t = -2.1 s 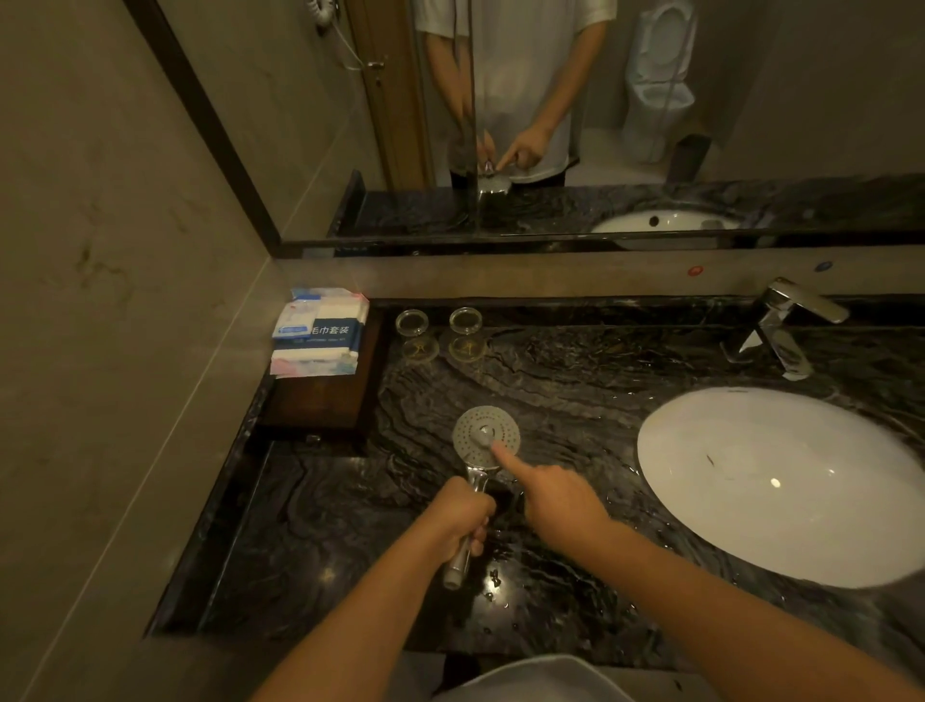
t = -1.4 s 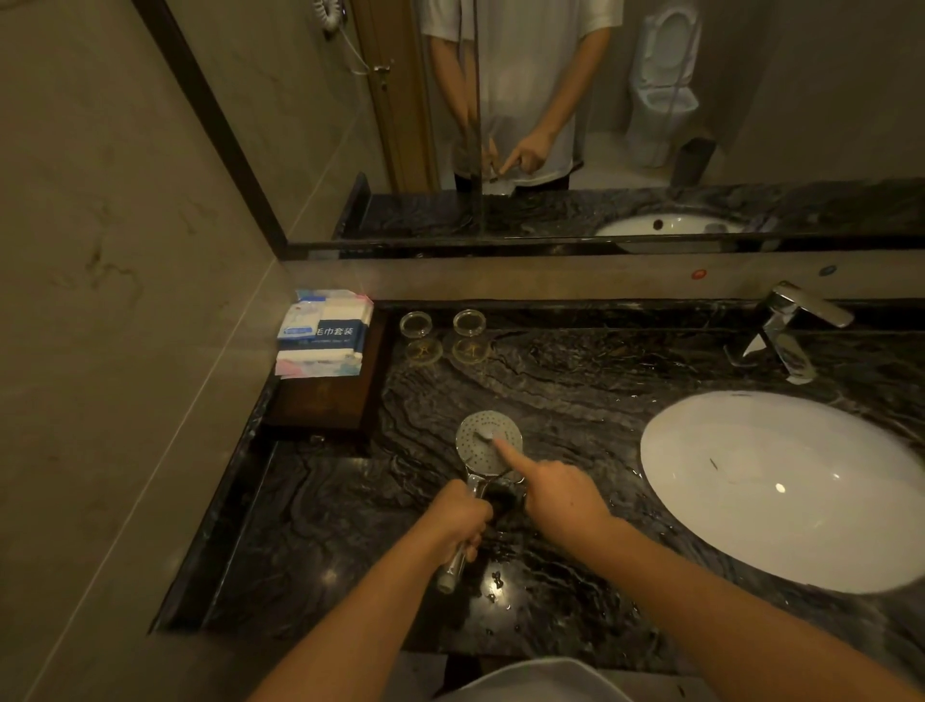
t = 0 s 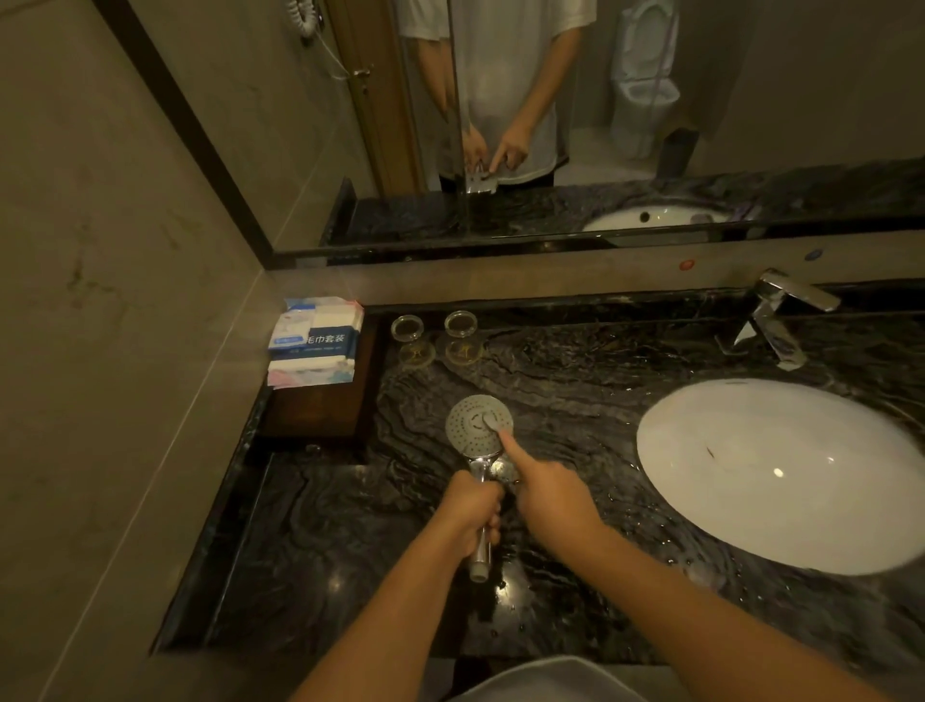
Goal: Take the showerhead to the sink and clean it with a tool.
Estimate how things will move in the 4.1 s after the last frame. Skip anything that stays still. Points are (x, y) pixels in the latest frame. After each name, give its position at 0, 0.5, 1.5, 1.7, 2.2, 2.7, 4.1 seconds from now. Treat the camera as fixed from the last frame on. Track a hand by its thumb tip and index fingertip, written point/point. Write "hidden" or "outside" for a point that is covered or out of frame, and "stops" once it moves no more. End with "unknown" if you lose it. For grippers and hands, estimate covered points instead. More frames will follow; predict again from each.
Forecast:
chrome handheld showerhead: (480, 457) (476, 464) (466, 454) (467, 451) (477, 475) (485, 476) (486, 485)
thin toothbrush: (499, 433) (494, 431) (483, 440) (479, 432) (488, 456) (480, 460) (490, 460)
left hand: (494, 499)/(499, 496) (486, 504)/(495, 500) (442, 474)/(444, 471) (444, 469)/(445, 467) (448, 511)/(446, 511) (463, 512)/(467, 505) (475, 526)/(479, 524)
right hand: (526, 486)/(503, 419) (518, 481)/(497, 417) (530, 452)/(481, 436) (522, 444)/(478, 428) (537, 469)/(486, 438) (526, 477)/(476, 444) (532, 496)/(489, 446)

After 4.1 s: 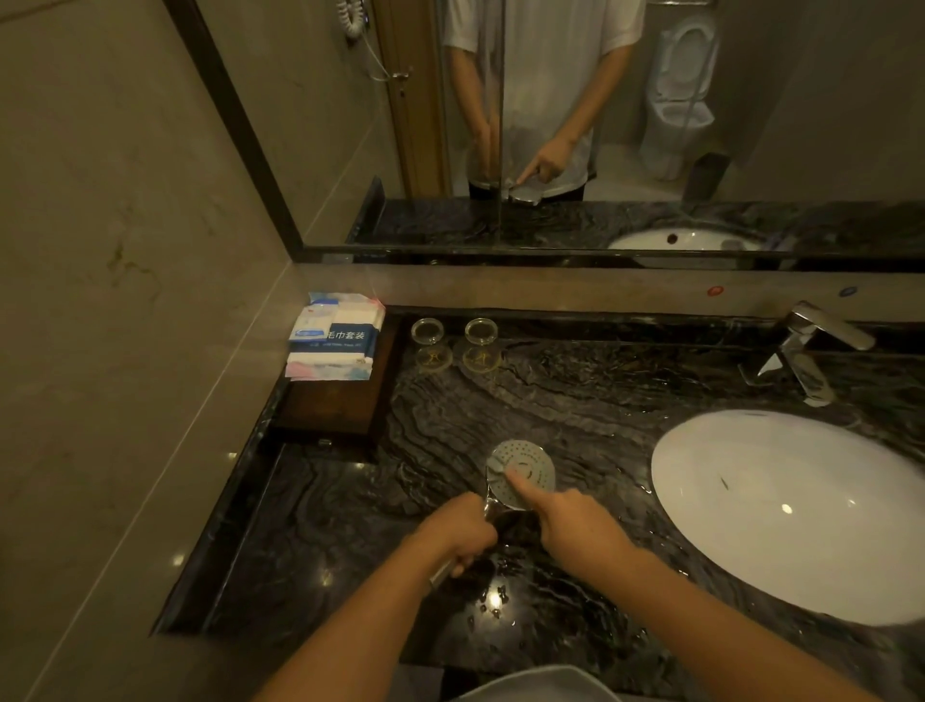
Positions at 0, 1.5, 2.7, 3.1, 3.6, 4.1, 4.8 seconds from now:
chrome handheld showerhead: (497, 496) (507, 486) (496, 467) (490, 465) (501, 471) (500, 491) (460, 485)
thin toothbrush: (504, 472) (515, 425) (515, 442) (503, 460) (518, 446) (523, 445) (524, 490)
left hand: (483, 537)/(487, 535) (503, 528)/(514, 522) (513, 503)/(521, 503) (513, 502)/(517, 501) (505, 512)/(516, 506) (500, 530)/(509, 525) (474, 517)/(473, 513)
right hand: (545, 512)/(504, 457) (535, 478)/(519, 417) (526, 497)/(518, 436) (525, 515)/(511, 449) (546, 500)/(522, 435) (557, 490)/(528, 434) (533, 509)/(535, 517)

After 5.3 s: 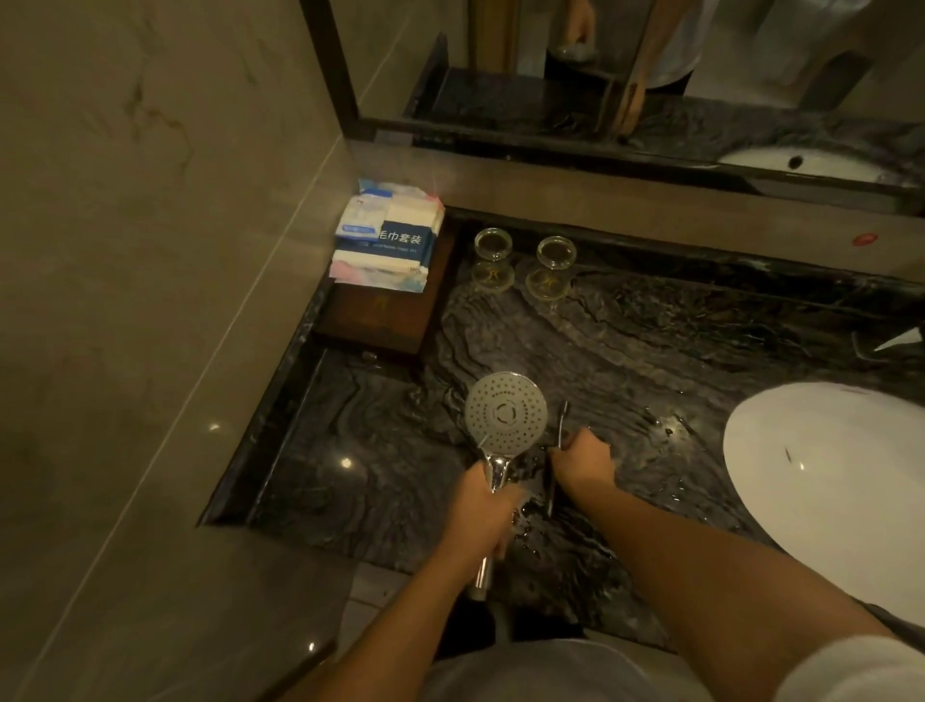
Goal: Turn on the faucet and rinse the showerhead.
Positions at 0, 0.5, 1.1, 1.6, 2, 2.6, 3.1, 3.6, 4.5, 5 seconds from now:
chrome handheld showerhead: (497, 456) (517, 456) (769, 596) outside outside outside outside outside (882, 405) (837, 401)
thin toothbrush: (556, 456) (552, 479) (554, 459) stops
left hand: (517, 489)/(513, 488) (526, 489)/(525, 488) (761, 641)/(767, 635) outside outside outside outside outside outside/(907, 399) (875, 392)/(857, 390)
right hand: (551, 449)/(564, 451) (571, 446)/(582, 452) (862, 651)/(897, 616) outside outside outside outside outside stops

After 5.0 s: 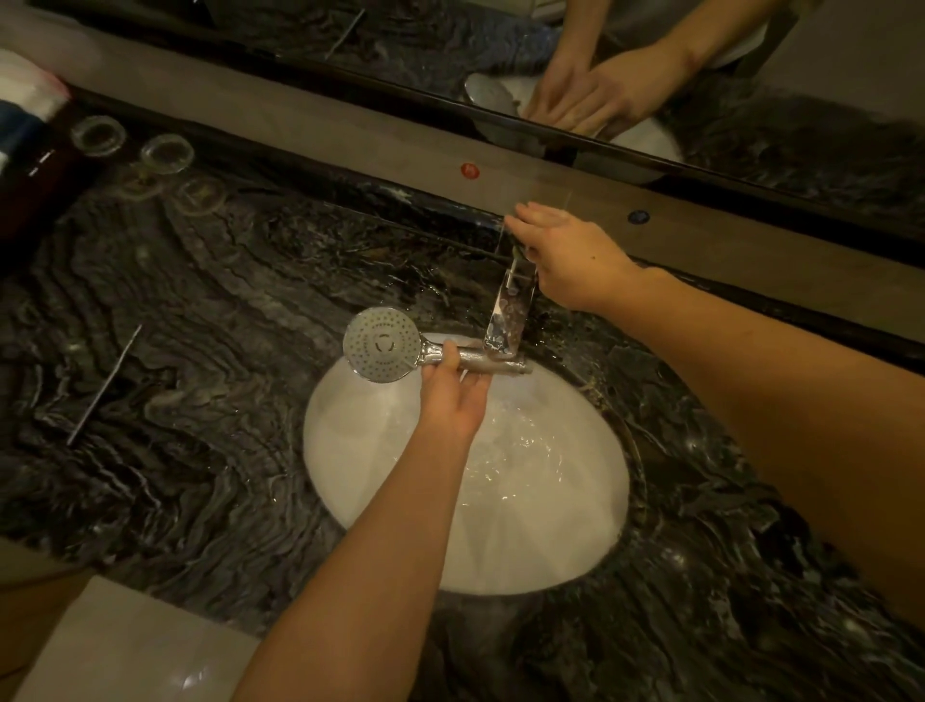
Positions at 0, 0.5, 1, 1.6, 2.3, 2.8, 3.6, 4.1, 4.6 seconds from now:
chrome handheld showerhead: (425, 352) (451, 374) (499, 385) (498, 377) (419, 334) (416, 375) (492, 395) (505, 397) (515, 389)
left hand: (460, 344)/(458, 343) (491, 376)/(478, 394) (509, 386)/(514, 397) (507, 380)/(512, 384) (429, 326)/(435, 319) (411, 349)/(431, 376) (509, 392)/(515, 398) (508, 375)/(517, 407) (521, 377)/(522, 383)

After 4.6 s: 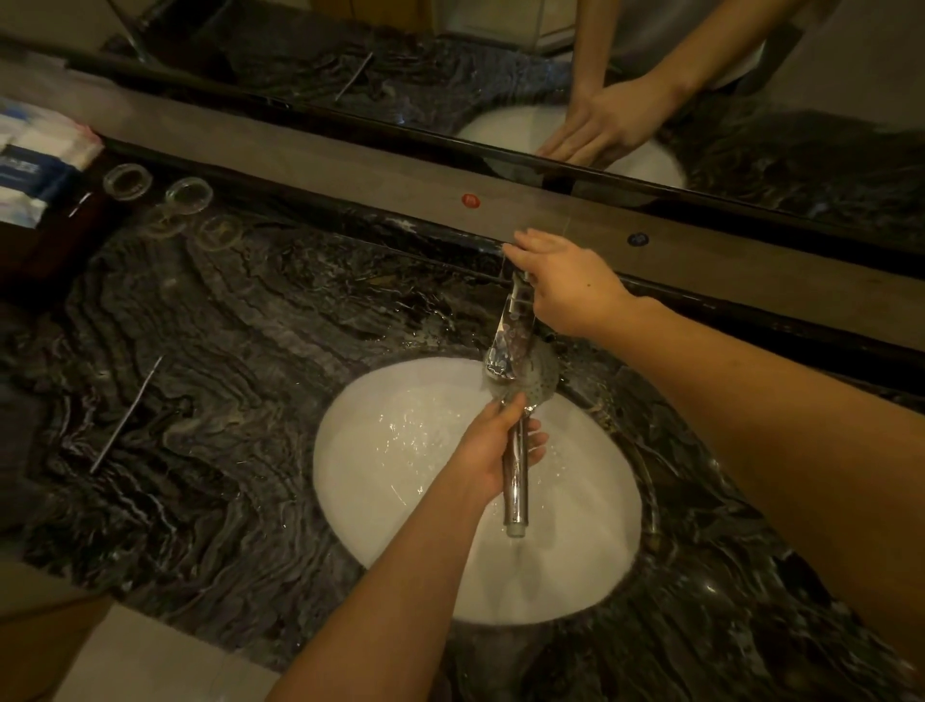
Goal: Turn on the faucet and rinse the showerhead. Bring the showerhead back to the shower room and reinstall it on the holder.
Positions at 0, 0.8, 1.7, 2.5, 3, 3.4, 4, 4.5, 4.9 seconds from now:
chrome handheld showerhead: (519, 412) (453, 349) (497, 432) (422, 542) outside outside hidden hidden hidden
chrome faucet lever: (520, 265) (519, 266) (520, 272) (554, 286) (554, 286) hidden hidden hidden hidden
left hand: (525, 400)/(526, 406) (458, 337)/(457, 332) (505, 414)/(509, 434) (424, 525)/(434, 523) outside outside unknown
right hand: (535, 282)/(506, 233) (538, 285)/(506, 235) (541, 301)/(518, 243) (503, 553)/(508, 494) outside outside unknown

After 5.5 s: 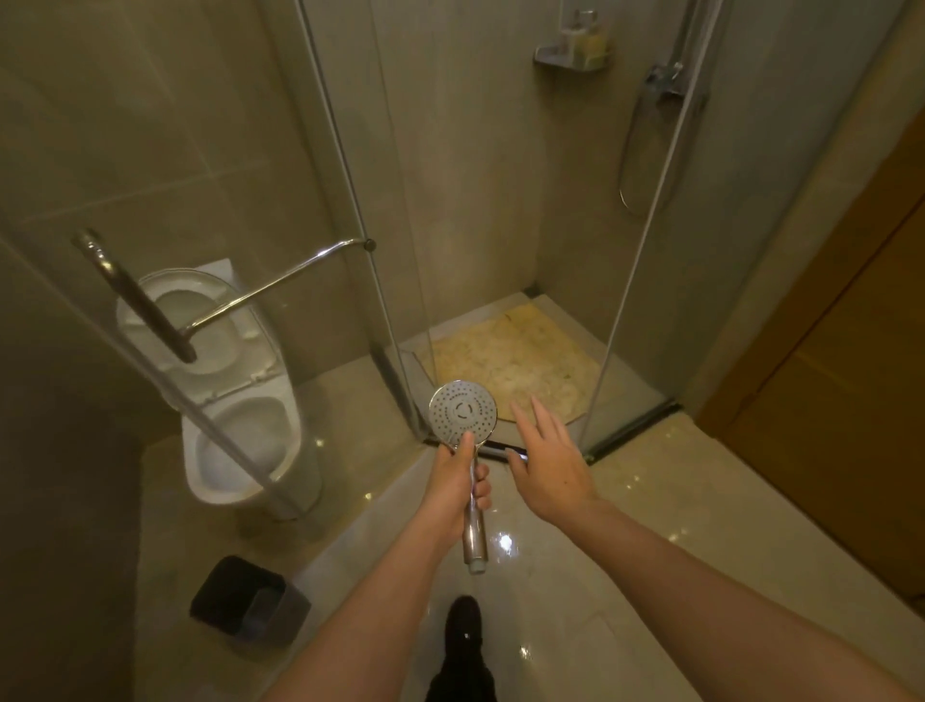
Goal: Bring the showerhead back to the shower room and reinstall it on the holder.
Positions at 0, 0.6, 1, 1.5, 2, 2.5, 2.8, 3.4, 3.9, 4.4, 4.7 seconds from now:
chrome handheld showerhead: (468, 449) (453, 312) (492, 240) (543, 159) (583, 78) outside outside outside outside outside outside
metal shower hose: (694, 138) (694, 138) (694, 138) (694, 138) (694, 138) (694, 138) (694, 138) (757, 56) (751, 53) (756, 72) (684, 171)
left hand: (475, 437)/(478, 440) (459, 302)/(461, 313) (496, 228)/(499, 241) (546, 147)/(547, 162) (588, 64)/(592, 76) outside outside outside outside outside outside
right hand: (509, 447)/(518, 397) (488, 319)/(495, 291) (519, 250)/(527, 232) (560, 172)/(567, 164) (600, 92)/(612, 83) outside outside outside outside outside outside

